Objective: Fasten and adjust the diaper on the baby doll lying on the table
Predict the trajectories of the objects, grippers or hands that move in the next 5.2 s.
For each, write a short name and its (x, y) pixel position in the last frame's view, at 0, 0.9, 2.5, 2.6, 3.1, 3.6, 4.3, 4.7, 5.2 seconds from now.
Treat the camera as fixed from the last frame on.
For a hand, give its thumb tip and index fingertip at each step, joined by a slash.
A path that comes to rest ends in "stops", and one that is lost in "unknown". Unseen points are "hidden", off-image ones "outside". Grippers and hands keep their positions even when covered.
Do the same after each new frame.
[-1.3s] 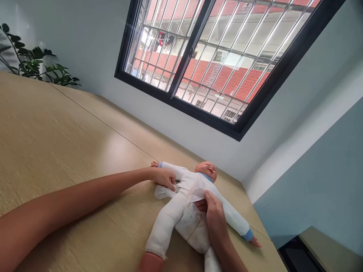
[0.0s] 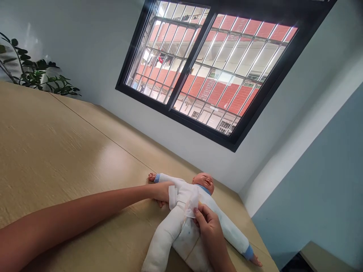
right hand: (195, 207)/(194, 218) (193, 209)/(195, 220) (191, 212)/(196, 224) (191, 213)/(196, 224) (191, 213)/(196, 225) (194, 206)/(195, 214) (179, 202)/(176, 210) (185, 202)/(187, 206) (193, 189)/(196, 198)

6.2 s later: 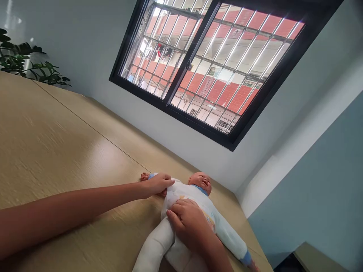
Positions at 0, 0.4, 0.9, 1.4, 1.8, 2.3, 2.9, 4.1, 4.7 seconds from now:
white patterned diaper: (183, 243) (183, 247) (191, 241) (190, 241) (191, 242) (191, 243) (191, 243) (187, 249) (187, 251)
left hand: (179, 182)/(170, 186) (188, 192)/(179, 197) (188, 204)/(181, 208) (187, 207)/(182, 209) (192, 209)/(185, 210) (187, 224)/(184, 207) (186, 224)/(185, 208) (183, 218)/(181, 208) (182, 213)/(180, 208)
right hand: (170, 211)/(171, 224) (171, 211)/(167, 223) (185, 211)/(185, 216) (183, 209)/(188, 216) (190, 210)/(192, 216) (190, 205)/(192, 215) (192, 210)/(194, 215) (188, 213)/(193, 219) (186, 212)/(192, 219)

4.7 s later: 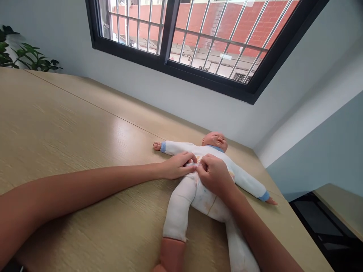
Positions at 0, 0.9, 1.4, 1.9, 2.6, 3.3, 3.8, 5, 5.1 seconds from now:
right hand: (202, 167)/(208, 172) (199, 166)/(206, 172) (200, 166)/(206, 173) (200, 166)/(206, 172) (200, 165)/(207, 171) (202, 167)/(207, 171) (202, 166)/(206, 171) (209, 170)/(217, 184) (209, 170)/(217, 184)

